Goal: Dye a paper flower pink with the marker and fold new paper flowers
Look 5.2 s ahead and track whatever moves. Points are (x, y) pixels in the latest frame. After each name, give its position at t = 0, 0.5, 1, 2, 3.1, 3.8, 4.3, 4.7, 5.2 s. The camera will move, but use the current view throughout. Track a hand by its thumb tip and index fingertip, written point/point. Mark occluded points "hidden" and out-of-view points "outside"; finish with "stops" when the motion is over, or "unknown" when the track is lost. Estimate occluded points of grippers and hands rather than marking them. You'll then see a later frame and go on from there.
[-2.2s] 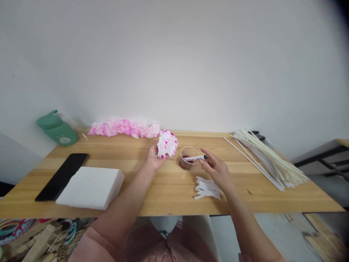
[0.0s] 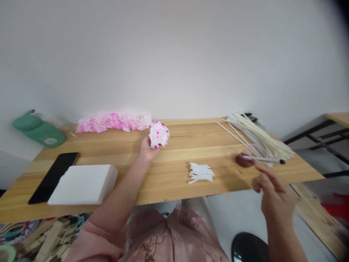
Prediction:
white paper flower with pink spots: (159, 135) (157, 135) (161, 136) (166, 122) (167, 126) (160, 126) stops
pile of folded white paper strips: (201, 173) (198, 173) (170, 182) stops
left hand: (153, 133)/(156, 126) (153, 132)/(156, 124) (156, 134)/(159, 128) (162, 119)/(166, 116) (156, 116)/(165, 117) (164, 128)/(154, 115) (166, 129)/(155, 115) (164, 128)/(154, 117) (162, 129)/(154, 117)

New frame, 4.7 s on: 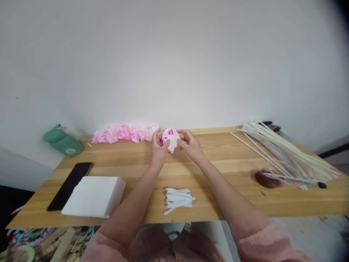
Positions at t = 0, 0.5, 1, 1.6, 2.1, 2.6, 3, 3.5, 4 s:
white paper flower with pink spots: (171, 139) (169, 138) (174, 139) (176, 140) (175, 145) (175, 142) (177, 141) (177, 139) (174, 137)
left hand: (170, 140)/(161, 129) (169, 141)/(161, 129) (173, 140)/(167, 131) (167, 138)/(170, 135) unknown
right hand: (177, 140)/(177, 133) (175, 140)/(176, 130) (178, 142)/(178, 130) (184, 140)/(181, 129) (182, 142)/(179, 129) (183, 141)/(180, 129) (183, 139)/(181, 127) (178, 143)/(178, 129) (178, 140)/(175, 135)

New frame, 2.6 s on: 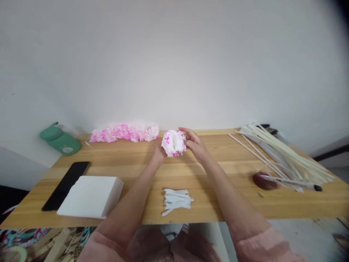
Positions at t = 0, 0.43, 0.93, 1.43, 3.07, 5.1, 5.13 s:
right hand: (183, 142)/(179, 130) (182, 140)/(180, 128) (178, 143)/(178, 129) (178, 141)/(174, 136) unknown

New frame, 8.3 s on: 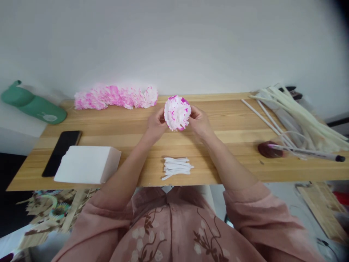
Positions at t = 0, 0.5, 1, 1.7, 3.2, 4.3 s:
white paper flower with pink spots: (177, 113) (173, 106) (169, 105) (184, 104) (182, 112) (172, 117)
left hand: (177, 121)/(175, 111) (173, 119)/(173, 118) (172, 117)/(174, 120) (177, 119)/(177, 117) (177, 120)/(173, 108) (175, 121)/(172, 112)
right hand: (180, 114)/(180, 110) (179, 115)/(180, 109) (174, 121)/(172, 116) (180, 115)/(180, 118) (180, 119)/(181, 110) (188, 111)/(185, 107)

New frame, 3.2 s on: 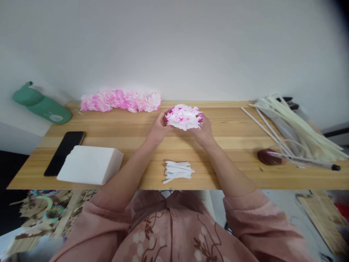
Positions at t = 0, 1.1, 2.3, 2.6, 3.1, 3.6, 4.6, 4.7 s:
white paper flower with pink spots: (184, 117) (175, 121) (176, 124) (177, 124) (176, 123) (176, 124) (174, 120) (174, 120)
left hand: (180, 125)/(176, 113) (178, 126)/(175, 116) (177, 128)/(175, 121) (175, 128)/(175, 122) (174, 126)/(174, 120) (175, 127)/(175, 121) (173, 120)/(175, 118) (173, 121)/(175, 118)
right hand: (182, 124)/(184, 116) (190, 116)/(188, 113) (186, 121)/(184, 115) (188, 120)/(185, 114) (188, 119)/(187, 114) (186, 121)/(187, 122) stops

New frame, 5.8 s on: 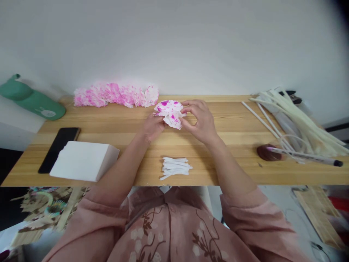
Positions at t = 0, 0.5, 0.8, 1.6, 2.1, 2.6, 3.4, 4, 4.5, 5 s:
white paper flower with pink spots: (170, 114) (170, 112) (170, 113) (171, 114) (171, 113) (170, 112) (172, 115) (176, 118) stops
left hand: (169, 116)/(170, 111) (169, 115)/(169, 107) (170, 115)/(169, 108) (171, 119)/(169, 111) (170, 117)/(167, 111) (169, 116)/(167, 111) (172, 120)/(171, 109) (176, 120)/(176, 113) (176, 121)/(174, 115) (175, 122)/(176, 117)

